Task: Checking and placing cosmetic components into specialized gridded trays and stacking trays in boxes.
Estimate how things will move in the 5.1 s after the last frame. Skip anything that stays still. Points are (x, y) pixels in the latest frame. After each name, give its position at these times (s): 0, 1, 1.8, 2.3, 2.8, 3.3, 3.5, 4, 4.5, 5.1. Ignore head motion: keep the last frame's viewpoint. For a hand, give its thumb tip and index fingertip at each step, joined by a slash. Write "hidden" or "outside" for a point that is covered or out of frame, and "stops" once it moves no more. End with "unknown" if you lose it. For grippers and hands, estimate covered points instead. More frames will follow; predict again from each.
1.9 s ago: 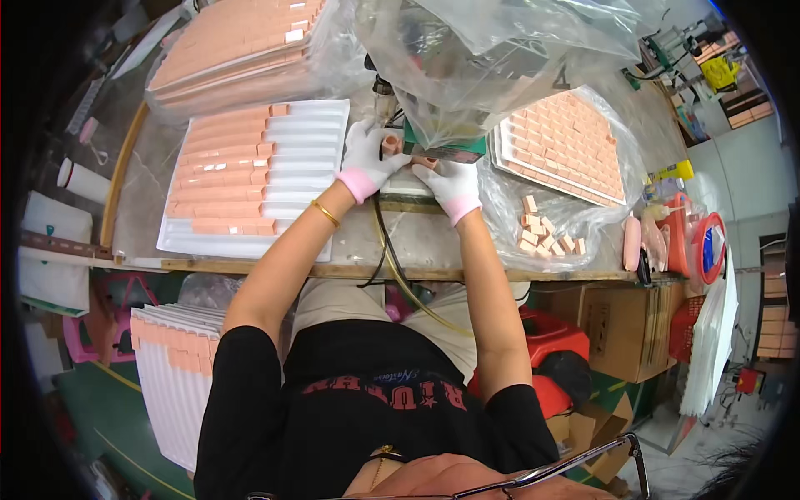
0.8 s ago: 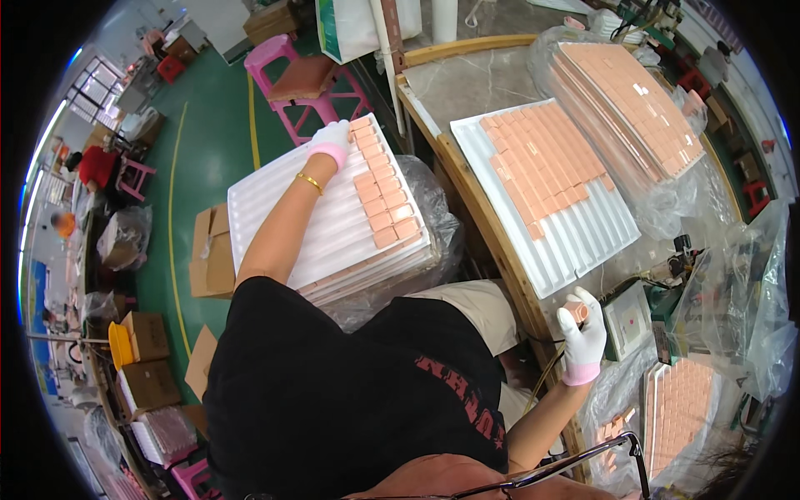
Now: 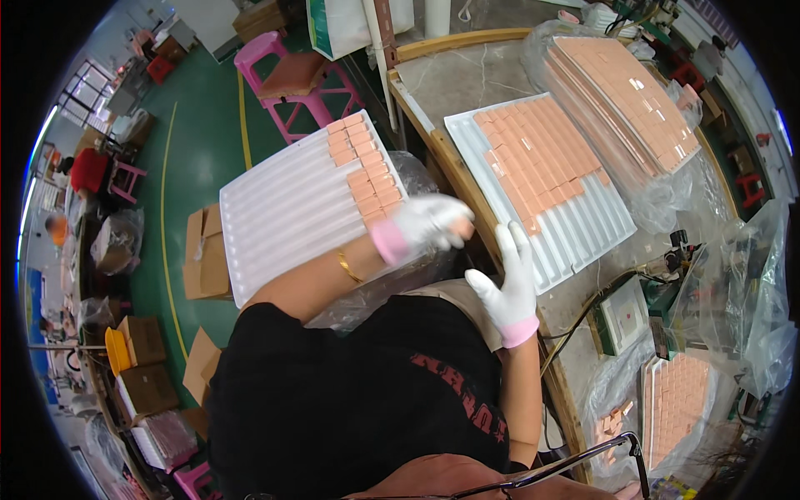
peach cosmetic cap: hidden hidden hidden hidden (585, 310) (593, 333) (625, 330) hidden hidden hidden
peach cosmetic cap: hidden hidden (575, 277) (575, 277) (575, 277) (575, 277) (578, 274) (586, 267) (618, 343) (640, 333)
left hand: (457, 212)/(464, 219) (320, 122)/(328, 113) (490, 164)/(484, 159) (513, 174)/(505, 163) (597, 301)/(588, 306) (598, 316)/(597, 326) (580, 304)/(597, 286) (560, 259)/(573, 248) (604, 333)/(603, 332) (538, 256)/(553, 244)
right hand: (466, 273)/(501, 227) (521, 274)/(538, 254) (621, 432)/(632, 430) (614, 428)/(621, 425) (595, 341)/(615, 326) (585, 340)/(604, 331) (613, 327)/(622, 333) (630, 397)/(628, 404) (602, 357)/(615, 345) (633, 319)/(640, 326)

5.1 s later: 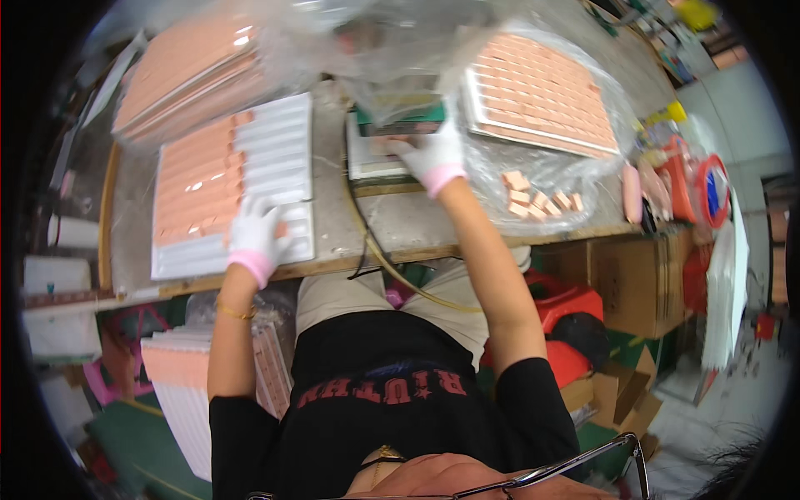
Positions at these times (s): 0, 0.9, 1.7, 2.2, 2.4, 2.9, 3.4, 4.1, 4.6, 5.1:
peach cosmetic cap: (280, 230) (405, 189) (394, 141) hidden hidden hidden hidden hidden hidden hidden
peach cosmetic cap: hidden (257, 235) (259, 237) (346, 181) (384, 200) (388, 217) (402, 142) hidden hidden hidden
peach cosmetic insert: hidden hidden hidden (463, 164) (405, 185) hidden hidden hidden hidden hidden
peach cosmetic cap: hidden hidden hidden hidden hidden hidden hidden (233, 228) (379, 190) (410, 169)
left hand: (285, 232)/(278, 210) (394, 184)/(409, 181) (254, 240)/(252, 220) (352, 198)/(352, 176) (388, 207)/(386, 184) (392, 215)/(401, 212) (224, 237)/(207, 234) (239, 229)/(228, 226) (377, 199)/(377, 176) (380, 195)/(363, 147)
right hand: (393, 136)/(410, 126) (445, 169)/(445, 146) (389, 144)/(404, 120) (465, 174)/(464, 149) (409, 198)/(397, 169) (397, 235)/(380, 202) (391, 141)/(416, 109) (542, 188)/(547, 178) (401, 200)/(395, 176) (412, 183)/(412, 171)

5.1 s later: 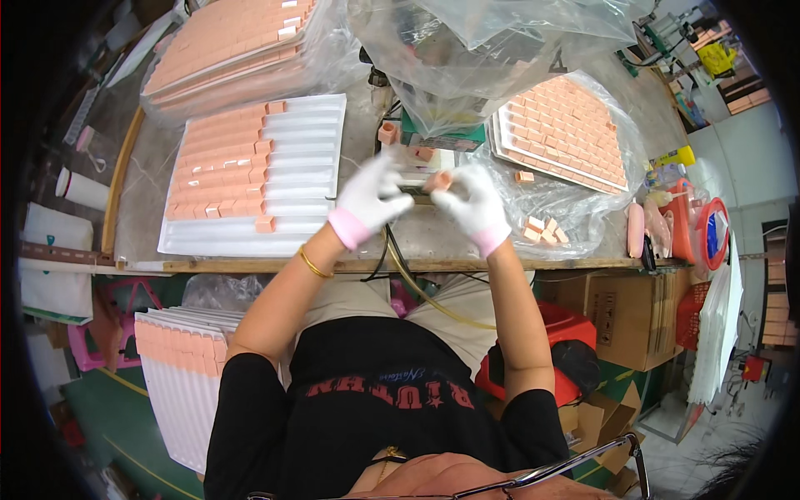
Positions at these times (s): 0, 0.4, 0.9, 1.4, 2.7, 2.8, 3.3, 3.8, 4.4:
peach cosmetic cap: (439, 182) (426, 155) hidden hidden hidden hidden hidden hidden hidden
bunch of peach cosmetic caps: (389, 132) (380, 128) (381, 130) (391, 133) (182, 381) stops
bunch of peach cosmetic caps: hidden hidden (418, 152) (427, 153) (227, 365) (228, 366) stops
left hand: (406, 203)/(395, 155) (387, 160)/(366, 120) (385, 150)/(368, 122) (397, 147)/(389, 120) (199, 379)/(191, 367) (200, 377)/(193, 366) (197, 378)/(191, 376) (216, 371)/(204, 374) (197, 403)/(178, 391)
right hand: (439, 196)/(441, 184) (424, 161)/(430, 152) (421, 162)/(427, 149) (414, 164)/(417, 149) (213, 394)/(213, 367) (216, 395)/(216, 366) (231, 374)/(222, 360) (234, 353)/(224, 336) (241, 331)/(232, 311)

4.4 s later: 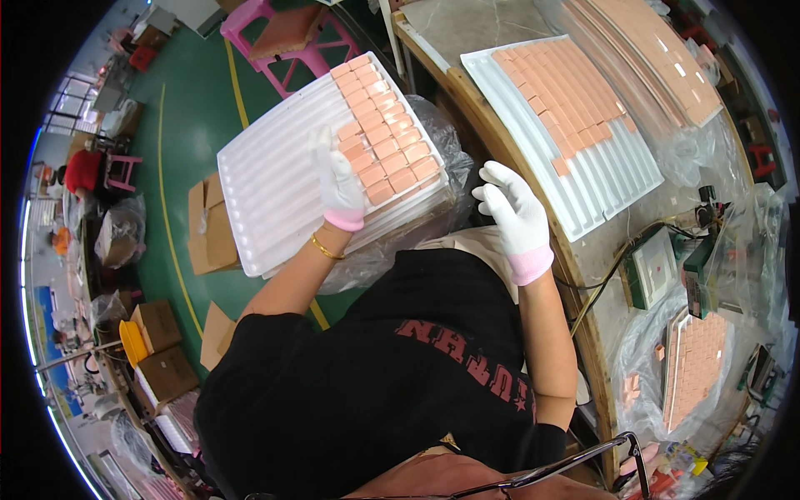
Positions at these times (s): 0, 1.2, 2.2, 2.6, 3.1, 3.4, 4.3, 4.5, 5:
peach cosmetic cap: (561, 166) (551, 161) (635, 283) hidden hidden hidden hidden hidden hidden
peach cosmetic cap: hidden hidden hidden hidden hidden (643, 214) (654, 278) hidden hidden
peach cosmetic insert: hidden hidden hidden hidden (628, 390) (652, 337) hidden hidden hidden
peach cosmetic cap: hidden hidden hidden hidden hidden hidden hidden (580, 119) (638, 284)
left hand: (349, 160)/(338, 130) (551, 167)/(564, 160) (621, 278)/(640, 262) (586, 117)/(588, 117) (589, 115)/(598, 113) (642, 208)/(644, 209) (580, 125)/(588, 127) (579, 118)/(586, 118) (647, 273)/(643, 276)
right hand: (486, 190)/(488, 169) (650, 354)/(656, 348) (636, 290)/(649, 287) (656, 275)/(668, 278) (630, 387)/(624, 398) (647, 344)/(653, 342) (653, 276)/(657, 285) (659, 295)/(667, 298) (647, 336)/(660, 327)

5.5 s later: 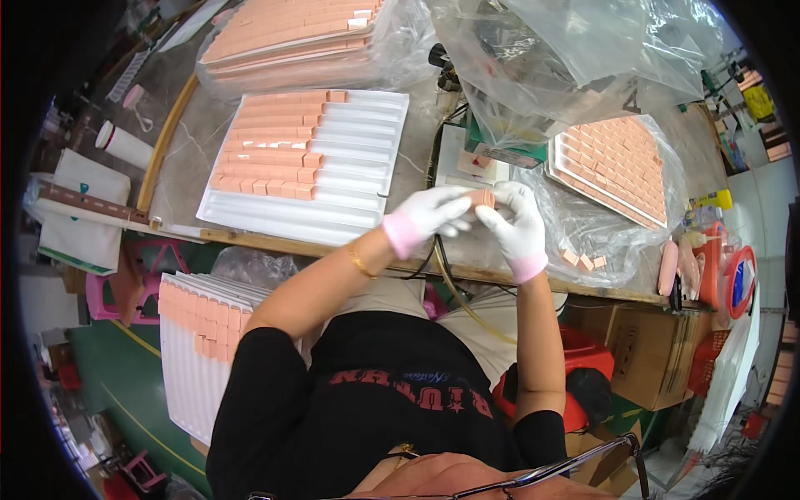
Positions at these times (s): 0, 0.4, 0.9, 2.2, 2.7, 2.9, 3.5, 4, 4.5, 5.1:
peach cosmetic cap: (481, 199) (479, 163) hidden hidden hidden hidden hidden hidden hidden hidden
peach cosmetic cap: hidden hidden hidden (328, 94) (370, 98) (446, 169) (470, 203) (476, 162) hidden hidden
peach cosmetic insert: hidden hidden hidden (552, 199) (560, 197) (517, 180) hidden hidden hidden hidden
peach cosmetic cap: hidden hidden hidden hidden hidden hidden hidden (296, 177) (294, 175) (453, 211)
peach cosmetic insert: hidden hidden hidden (564, 216) (564, 216) (564, 216) (564, 216) (564, 216) (564, 206) (483, 221)
left hand: (458, 201)/(465, 190) (305, 163)/(313, 150) (399, 170)/(402, 148) (326, 97)/(328, 95) (371, 108)/(372, 98) (441, 176)/(452, 159) (454, 206)/(462, 194) (289, 206)/(293, 190) (292, 194)/(292, 179) (444, 214)/(451, 198)
right hand: (479, 209)/(489, 188) (480, 159)/(502, 146) (586, 241)/(594, 235) (556, 197)/(568, 192) (546, 199)/(556, 192) (510, 192)/(522, 166) (473, 211)/(478, 193) (476, 172)/(488, 159) (550, 203)/(561, 204) (464, 220)/(465, 182)

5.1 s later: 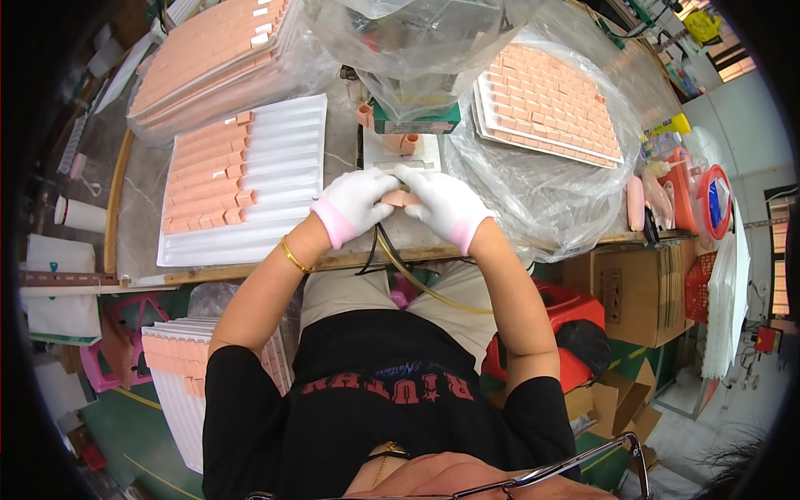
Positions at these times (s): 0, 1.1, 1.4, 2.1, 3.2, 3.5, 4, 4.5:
peach cosmetic cap: (395, 197) (399, 191) (418, 159) hidden hidden hidden hidden hidden
bunch of peach cosmetic caps: (365, 115) (365, 115) (365, 115) (363, 118) (390, 151) (371, 160) (201, 292) (167, 372)
bunch of peach cosmetic caps: (401, 144) (401, 144) (401, 144) (409, 143) (416, 155) (401, 181) (389, 184) (372, 198)
left hand: (387, 202)/(390, 185) (397, 208)/(396, 185) (368, 157)/(358, 124) (364, 139)/(348, 108) (402, 160)/(394, 138) (393, 168)/(391, 147) (225, 283)/(212, 268) (170, 368)/(160, 365)
right hand: (408, 204)/(400, 166) (404, 207)/(409, 187) (416, 170)/(431, 160) (420, 159)/(443, 150) (409, 181)/(413, 144) (401, 197)/(406, 157) (407, 180)/(401, 147) (392, 194)/(389, 154)

